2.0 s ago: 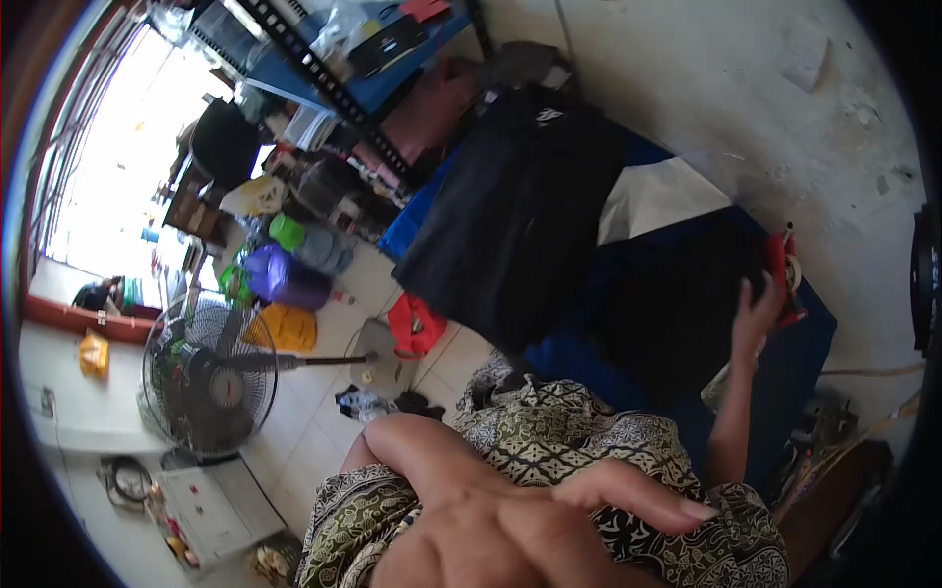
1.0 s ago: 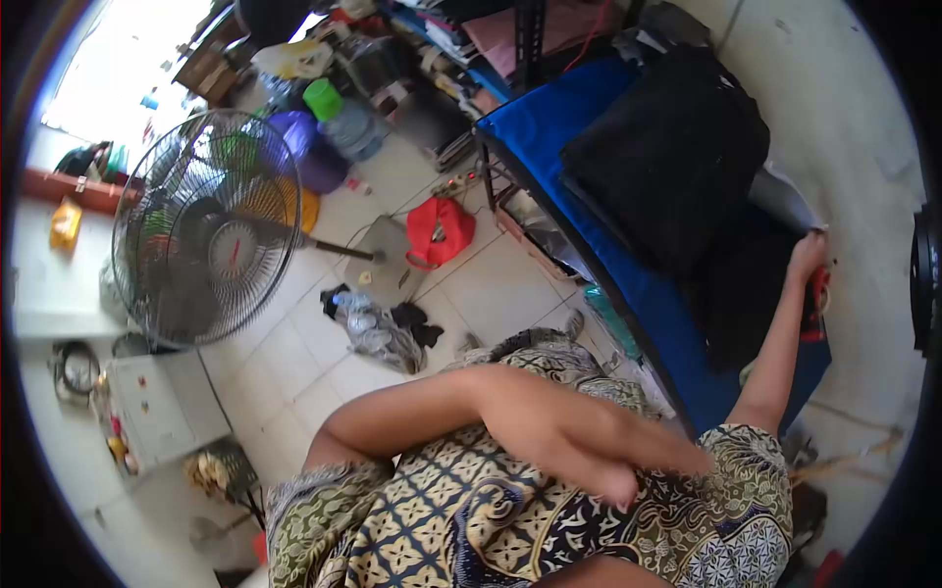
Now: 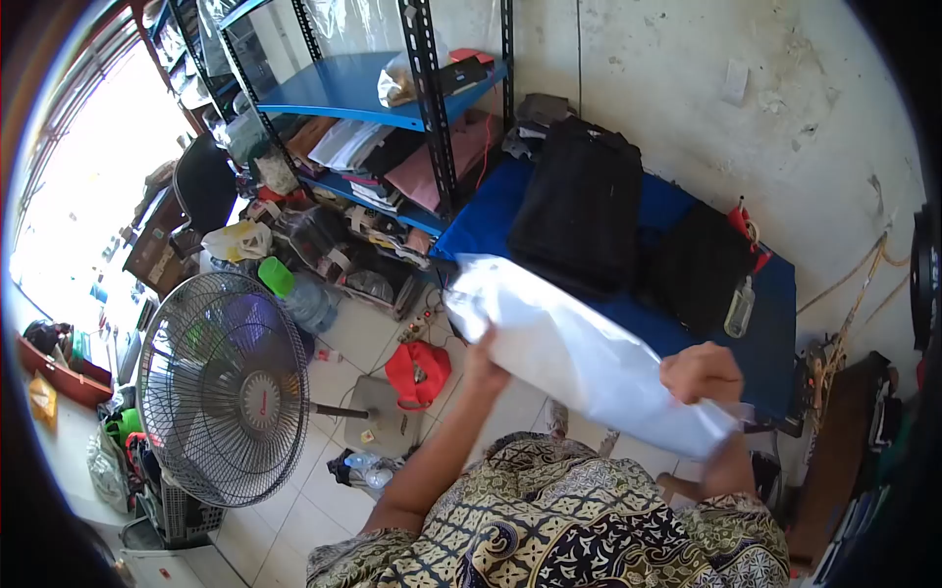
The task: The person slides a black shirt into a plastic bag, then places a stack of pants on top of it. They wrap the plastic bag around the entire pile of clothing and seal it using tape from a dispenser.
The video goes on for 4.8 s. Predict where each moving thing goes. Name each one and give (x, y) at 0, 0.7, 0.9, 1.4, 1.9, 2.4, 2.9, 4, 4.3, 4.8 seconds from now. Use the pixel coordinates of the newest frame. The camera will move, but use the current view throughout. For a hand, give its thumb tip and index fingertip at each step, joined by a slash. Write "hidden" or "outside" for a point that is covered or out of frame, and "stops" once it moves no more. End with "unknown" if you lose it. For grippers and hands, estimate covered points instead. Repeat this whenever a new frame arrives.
clear plastic bag: hidden (588, 303) (597, 287) (745, 246) (783, 367) (691, 315) (666, 322) (550, 350) (554, 338) (593, 336)
whitish pack of plastic bags: (589, 353) (538, 344) (550, 388) (572, 406) (532, 329) (560, 295) (560, 295) (560, 295) hidden hidden
left hand: (491, 320)/(507, 312) (528, 358)/(526, 354) (535, 372)/(530, 363) (545, 402)/(556, 392) (564, 348)/(564, 337) (671, 313)/(671, 289) (632, 329)/(631, 315) (465, 331)/(472, 328) (493, 292)/(494, 288) (496, 267)/(489, 270)
right hand: (700, 397)/(684, 394) (652, 262)/(655, 253) (688, 183)/(667, 185) (884, 115)/(879, 109) (844, 320)/(845, 316) (689, 284)/(690, 276) (695, 321)/(684, 318) (640, 392)/(639, 385) (627, 330)/(626, 331) (612, 294)/(616, 303)

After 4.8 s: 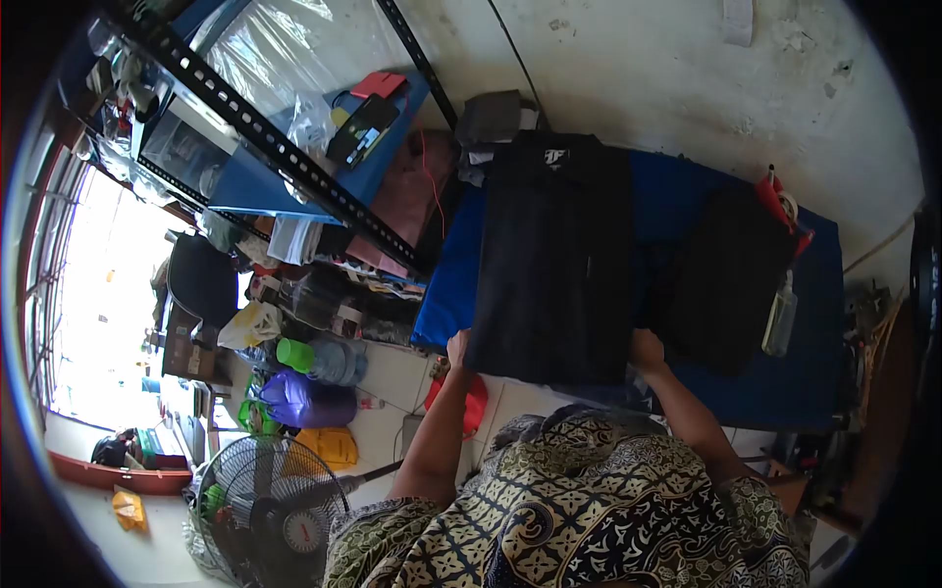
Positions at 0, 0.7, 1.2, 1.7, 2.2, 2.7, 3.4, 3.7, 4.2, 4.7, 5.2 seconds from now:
clear plastic bag: (603, 394) (573, 391) (545, 388) (521, 393) (536, 378) (531, 364) (534, 369) (542, 355) (527, 353) (531, 339) (525, 308)
left hand: (484, 336)/(478, 338) (495, 361)/(503, 332) (490, 383)/(485, 367) (475, 368)/(457, 360) (485, 348)/(483, 345) (489, 345)/(483, 342) (488, 356)/(484, 355) (430, 272)/(440, 287) (492, 354)/(485, 348) (492, 333)/(488, 338) (488, 298)/(487, 291)
right hand: (623, 339)/(630, 346) (634, 371)/(636, 364) (616, 396)/(630, 392) (594, 394)/(608, 396) (593, 365)/(610, 370) (587, 361)/(604, 361) (592, 380)/(610, 375) (590, 337)/(607, 341) (580, 348)/(591, 346) (577, 336)/(592, 333) (579, 289)/(586, 289)

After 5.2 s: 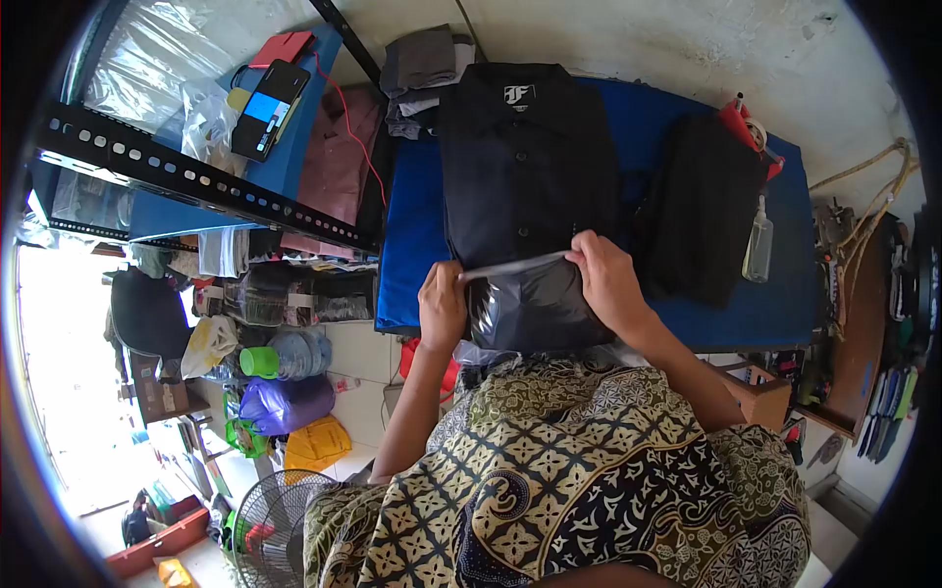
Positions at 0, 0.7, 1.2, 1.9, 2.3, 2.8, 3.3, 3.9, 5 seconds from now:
stack of folded clothes with black shirt on top: (530, 198) (530, 198) (530, 198) (532, 201) (529, 224) (537, 220) stops
clear plastic bag: (530, 309) (540, 304) (545, 308) (543, 310) (544, 342) (545, 333) (545, 333) (545, 345) (545, 332)
left hand: (461, 277)/(460, 272) (457, 260)/(455, 264) (475, 303)/(472, 289) (463, 267)/(473, 260) (453, 270)/(451, 259) (326, 92)/(292, 83) (411, 107)/(391, 84) (515, 317)/(521, 300) (523, 276)/(519, 270)
right hand: (569, 254)/(579, 255) (608, 248)/(617, 248) (616, 286)/(605, 279) (598, 217)/(594, 211) (619, 218)/(618, 207) (681, 153)/(692, 166) (632, 257)/(635, 238) (584, 303)/(577, 295) (556, 270)/(554, 258)

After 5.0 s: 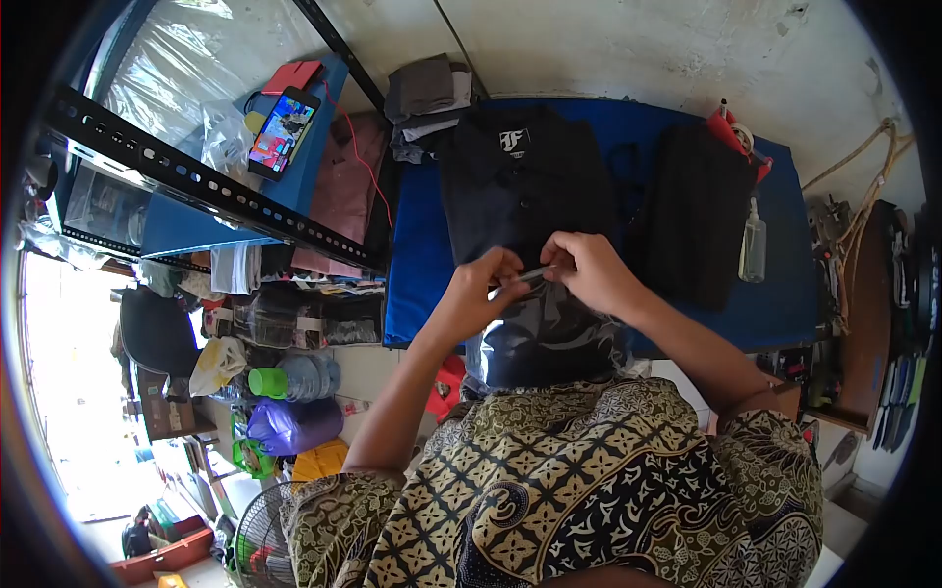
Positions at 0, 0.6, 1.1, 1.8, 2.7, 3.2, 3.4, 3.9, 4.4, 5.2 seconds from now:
stack of folded clothes with black shirt on top: (533, 220) (533, 220) (533, 220) (533, 220) (526, 238) (535, 232) (541, 223) (554, 275) (458, 346) (562, 325)
clear plastic bag: (545, 335) (548, 330) (540, 321) (555, 316) (560, 361) (554, 346) (550, 355) hidden hidden hidden
left hand: (520, 279)/(516, 274) (471, 304)/(463, 294) (461, 272)/(459, 273) (473, 291)/(470, 287) (473, 290)/(471, 281) (451, 235)/(468, 226) (445, 221)/(463, 204) (420, 189)/(447, 183) (512, 158)/(517, 169) (521, 231)/(517, 223)
right hand: (551, 273)/(548, 262) (590, 270)/(603, 260) (602, 219)/(604, 220) (610, 260)/(610, 260) (615, 266)/(605, 257) (605, 199)/(583, 200) (634, 193)/(601, 194) (655, 130)/(606, 156) (516, 243)/(484, 244) (568, 230)/(577, 221)

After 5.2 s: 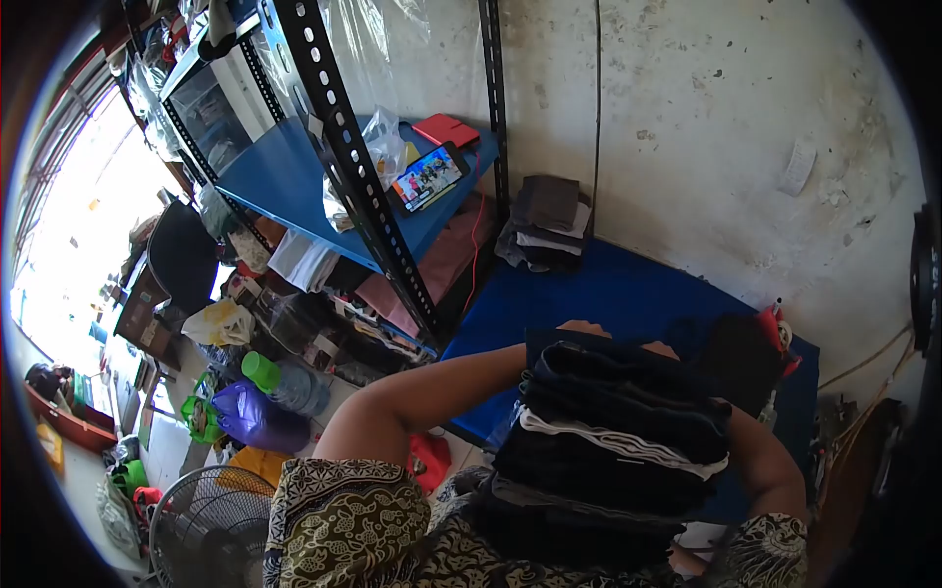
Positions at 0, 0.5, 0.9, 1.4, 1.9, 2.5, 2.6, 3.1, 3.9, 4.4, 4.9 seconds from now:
stack of folded clothes with black shirt on top: (611, 448) (607, 442) (605, 444) (614, 440) (609, 435) (606, 445) (605, 437) (608, 431) (613, 384) (617, 379) (622, 367)
left hand: (593, 364)/(591, 356) (595, 356)/(606, 355) (595, 364)/(596, 351) (567, 375)/(585, 359) (539, 394)/(543, 378) (530, 395)/(531, 386) (529, 396)/(528, 389) (515, 412)/(527, 400) (514, 435)/(527, 413) (530, 445)/(529, 418) (521, 296)/(512, 281)
right hand: (625, 377)/(634, 372) (647, 376)/(647, 372) (654, 372)/(651, 368) (673, 399)/(675, 390) (675, 432)/(674, 409) (667, 426)/(670, 407) (664, 422)/(667, 403) (663, 455)/(667, 438) (654, 474)/(658, 457) (646, 481)/(651, 465) (761, 349)/(743, 346)

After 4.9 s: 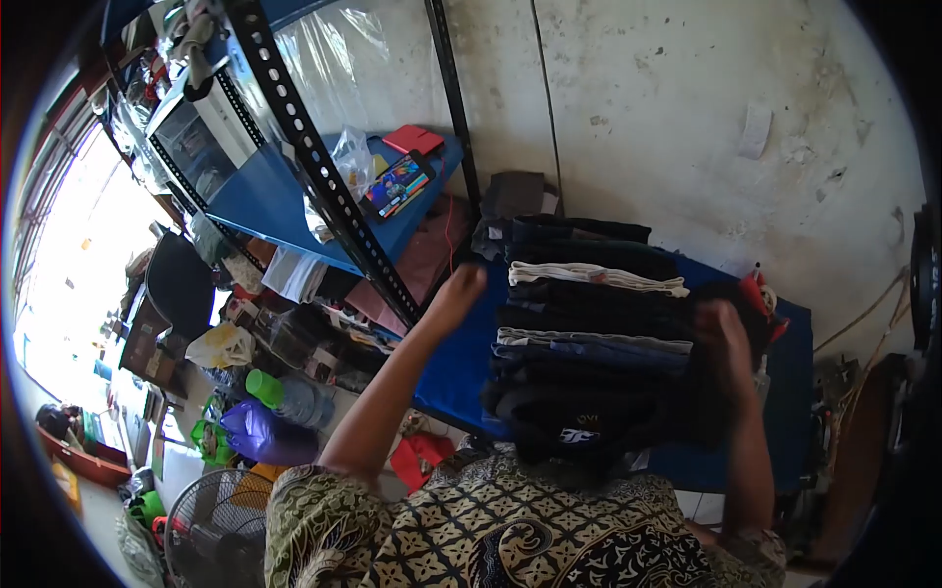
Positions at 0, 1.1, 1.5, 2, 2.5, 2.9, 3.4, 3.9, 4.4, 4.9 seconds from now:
stack of folded clothes with black shirt on top: (589, 338) (584, 378) (592, 397) (591, 409) (590, 411) (587, 406) (577, 394) (580, 403) (577, 409) (585, 403)
left hand: (486, 281)/(479, 270) (590, 254)/(607, 291) (590, 326)/(579, 325) (596, 328)/(590, 321) (572, 315)/(568, 309) (558, 311)/(554, 308) (557, 328)/(556, 327) (566, 319)/(563, 313) (560, 312)/(557, 300) (544, 313)/(533, 316)
right hand: (726, 306)/(709, 306) (684, 290)/(649, 311) (612, 321)/(610, 331) (615, 334)/(607, 342) (620, 312)/(624, 310) (619, 339)/(623, 333) (607, 336)/(614, 329) (611, 328)/(623, 308) (629, 313)/(632, 311) (660, 347)/(648, 337)

